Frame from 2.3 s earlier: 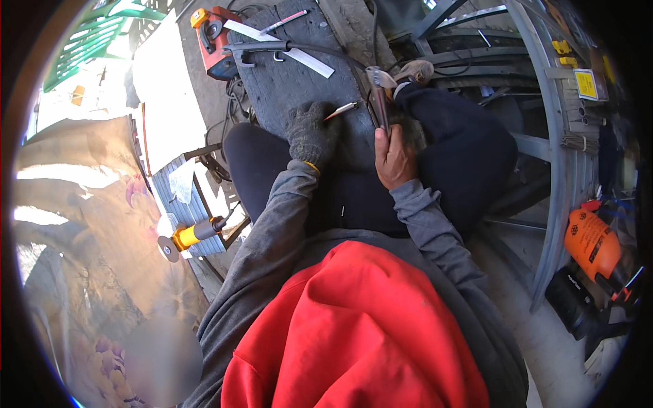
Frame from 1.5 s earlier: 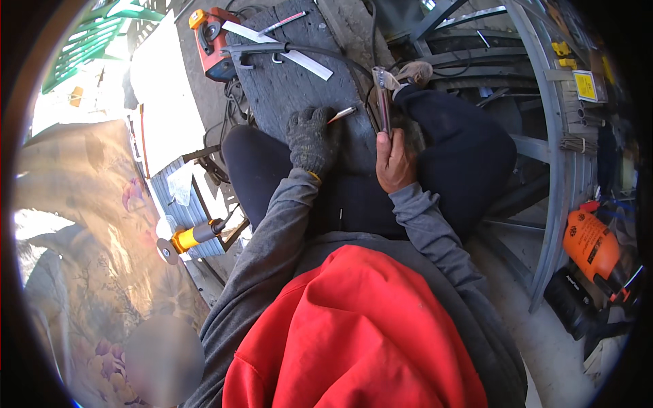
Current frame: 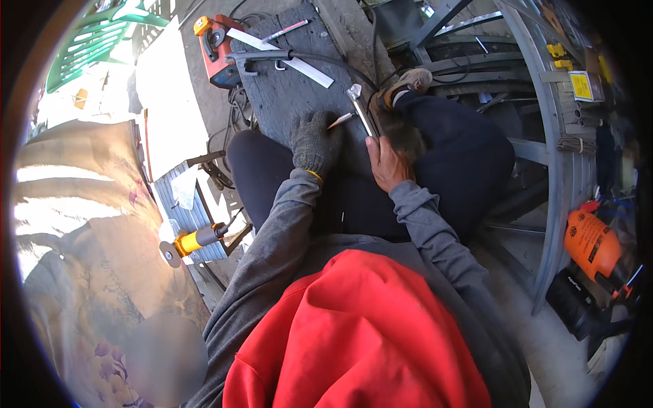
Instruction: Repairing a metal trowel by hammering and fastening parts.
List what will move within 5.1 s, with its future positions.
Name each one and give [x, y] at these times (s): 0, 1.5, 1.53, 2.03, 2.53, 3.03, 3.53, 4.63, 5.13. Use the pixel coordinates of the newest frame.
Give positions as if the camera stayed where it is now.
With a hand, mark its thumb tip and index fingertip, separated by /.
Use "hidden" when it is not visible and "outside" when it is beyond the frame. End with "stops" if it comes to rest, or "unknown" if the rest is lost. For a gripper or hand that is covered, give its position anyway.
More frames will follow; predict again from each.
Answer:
steel chipping hammer with tubular handle: [366, 118] [377, 109] [377, 110] [379, 105] [369, 114] [359, 125] [360, 120] [352, 116] [367, 117]
short metal tube with notched end: [335, 123] [337, 123] [338, 123] [336, 124] [335, 125] [332, 128] [333, 125] [337, 137] [323, 130]
left hand: [338, 125]/[333, 116] [339, 129]/[334, 118] [340, 130]/[335, 119] [338, 129]/[332, 118] [338, 130]/[331, 121] [338, 129]/[332, 121] [338, 128]/[332, 118] [340, 150]/[333, 122] [336, 141]/[332, 121]
right hand: [369, 139]/[378, 144] [379, 129]/[383, 140] [379, 130]/[383, 140] [378, 130]/[383, 135] [367, 139]/[378, 144] [365, 142]/[378, 148] [367, 138]/[378, 145] [363, 137]/[373, 127] [371, 140]/[377, 133]

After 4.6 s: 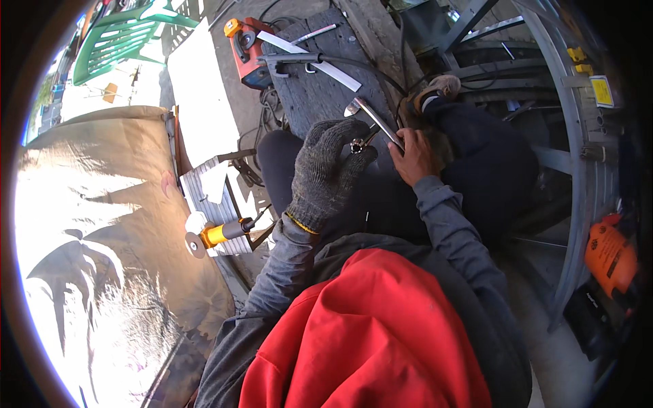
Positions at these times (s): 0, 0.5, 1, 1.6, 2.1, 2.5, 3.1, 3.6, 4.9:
steel chipping hammer with tubular handle: [381, 123] [395, 125] [409, 153] [407, 158] [410, 143] [402, 140] [389, 128] [320, 159] [355, 146]
short metal tube with notched end: [363, 142] [352, 135] [374, 151] [382, 151] [382, 141] [388, 142] [324, 118] [350, 141] [386, 156]
triangular metal trowel blade: [214, 183] [214, 183] [214, 183] [214, 183] [214, 183] [214, 183] [214, 183] [214, 183] [205, 135]
left hand: [366, 155]/[360, 128] [363, 146]/[360, 127] [371, 152]/[372, 136] [381, 151]/[379, 146] [385, 144]/[384, 139] [385, 143]/[384, 141] [329, 116]/[340, 122] [305, 153]/[310, 138] [184, 127]/[188, 119]
right hand: [391, 145]/[400, 135] [398, 147]/[404, 140] [426, 183]/[428, 168] [424, 187]/[424, 160] [428, 169]/[427, 143] [427, 156]/[428, 137] [400, 140]/[402, 125] [333, 162]/[338, 161] [396, 178]/[392, 164]

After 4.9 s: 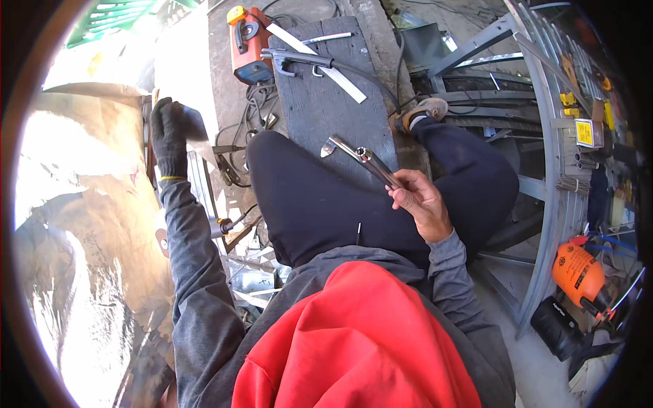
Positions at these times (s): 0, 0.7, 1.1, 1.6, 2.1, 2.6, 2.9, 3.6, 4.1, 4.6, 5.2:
steel chipping hammer with tubular handle: [357, 157] [424, 147] [419, 151] [420, 151] [423, 157] [423, 156] [420, 160] stops
triangular metal trowel blade: [191, 123] [356, 123] stops
left hand: [171, 111]/[176, 103] [368, 149]/[371, 124] [382, 145]/[381, 129] [388, 143]/[385, 131] [391, 148]/[389, 134] stops
right hand: [396, 193]/[390, 178] [441, 159]/[437, 149] [435, 162]/[431, 154] [435, 162]/[433, 154] [427, 164]/[429, 157] [427, 166]/[430, 159] [426, 166]/[428, 163] [425, 168]/[426, 160] [426, 169]/[428, 159] [423, 169]/[425, 160] [420, 174]/[423, 166]

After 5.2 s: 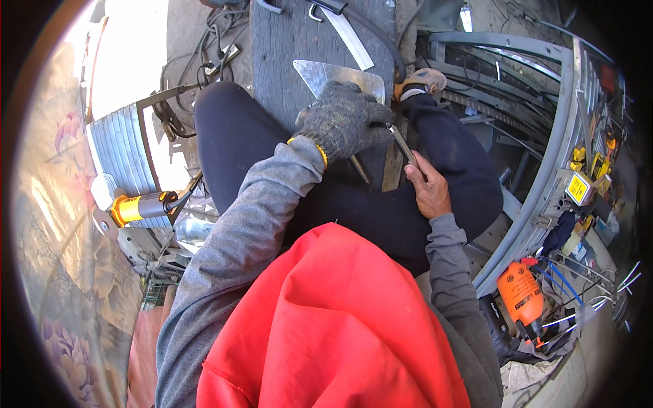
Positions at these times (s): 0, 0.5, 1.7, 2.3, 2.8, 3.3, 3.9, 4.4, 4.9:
steel chipping hammer with tubular handle: [406, 150] [425, 148] [432, 251] [440, 294] [431, 283] [438, 268] [421, 263] [442, 272] [429, 283]
short metal tube with notched end: [357, 165] [357, 165] [347, 222] [360, 241] [361, 235] [367, 227] [359, 211] [362, 229] [360, 243]
triangular metal trowel blade: [344, 84] [344, 84] [358, 112] stops
left hand: [384, 138]/[385, 118] [390, 147]/[394, 108] [363, 244]/[358, 220] [367, 263]/[379, 238] [366, 255]/[378, 231] [367, 246]/[379, 221] [362, 229]/[363, 206] [380, 253]/[371, 225] [381, 270]/[371, 239]
right hand: [408, 166]/[411, 152] [419, 167]/[418, 156] [421, 253]/[431, 229] [411, 297]/[442, 271] [404, 290]/[426, 264] [412, 275]/[419, 255] [400, 266]/[417, 251] [415, 270]/[424, 258] [402, 281]/[413, 269]

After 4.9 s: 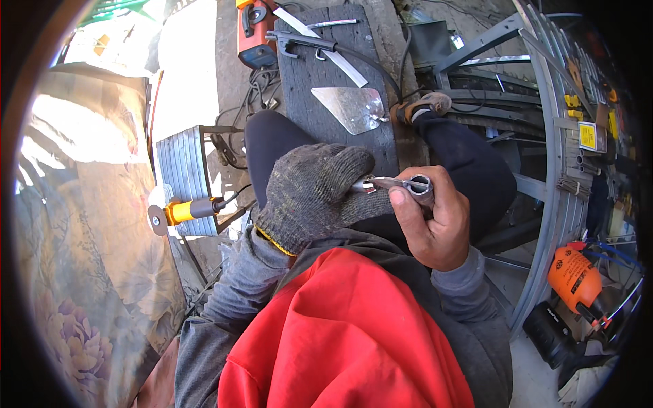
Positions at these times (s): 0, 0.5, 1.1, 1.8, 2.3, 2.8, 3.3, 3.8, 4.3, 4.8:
steel chipping hammer with tubular handle: [422, 194] [422, 184] [434, 190] [418, 183] [404, 193] [440, 190] [421, 193] [466, 187] [469, 185] [455, 186]
short metal tube with notched end: [362, 187] [360, 183] [362, 176] [357, 183] [354, 195] [349, 154] [385, 150] [394, 152] [396, 166] [390, 171]
left hand: [380, 200]/[363, 167] [371, 192]/[356, 160] [371, 185]/[359, 145] [359, 192]/[354, 160] [356, 214]/[354, 184] [370, 169]/[369, 144] [410, 164]/[411, 135] [404, 177]/[409, 129] [410, 194]/[412, 135] [409, 191]/[410, 148]
right hand: [393, 192]/[402, 181] [395, 182]/[407, 178] [399, 188]/[412, 177] [390, 187]/[403, 172] [387, 200]/[393, 185] [411, 170]/[417, 157] [379, 187]/[402, 165] [474, 173]/[457, 166] [448, 177]/[444, 170] [421, 181]/[425, 168]

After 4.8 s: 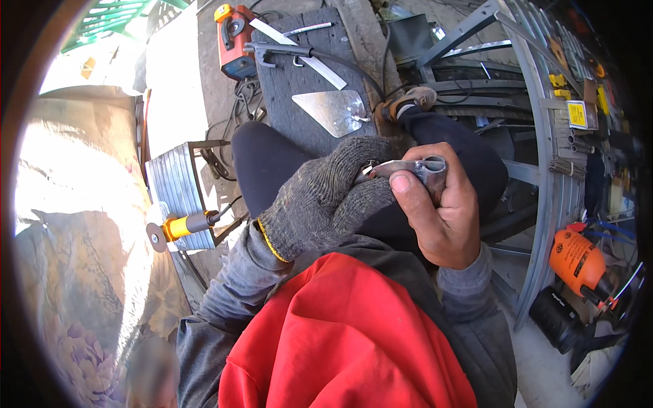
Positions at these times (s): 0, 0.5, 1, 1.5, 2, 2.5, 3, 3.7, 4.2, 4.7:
steel chipping hammer with tubular handle: [433, 181] [418, 193] [451, 198] [422, 223] [414, 217] [411, 229] [379, 244] [407, 244] [412, 235] [409, 232]
short metal tube with notched end: [366, 172] [363, 174] [364, 193] [369, 197] [355, 192] [353, 199] [338, 206] [340, 209] [341, 205] [347, 203]
left hand: [386, 191]/[385, 146] [380, 192]/[378, 153] [378, 214]/[382, 172] [372, 211]/[372, 170] [374, 206]/[366, 160] [379, 217]/[365, 163] [362, 225]/[372, 181] [369, 225]/[375, 178] [373, 216]/[370, 174] [378, 219]/[374, 173]
right hand: [396, 180]/[401, 165] [383, 190]/[394, 170] [418, 198]/[426, 176] [376, 214]/[400, 192] [369, 213]/[390, 189] [367, 220]/[389, 195] [354, 227]/[369, 207] [361, 229]/[382, 204] [361, 227]/[381, 200] [359, 223]/[381, 194]

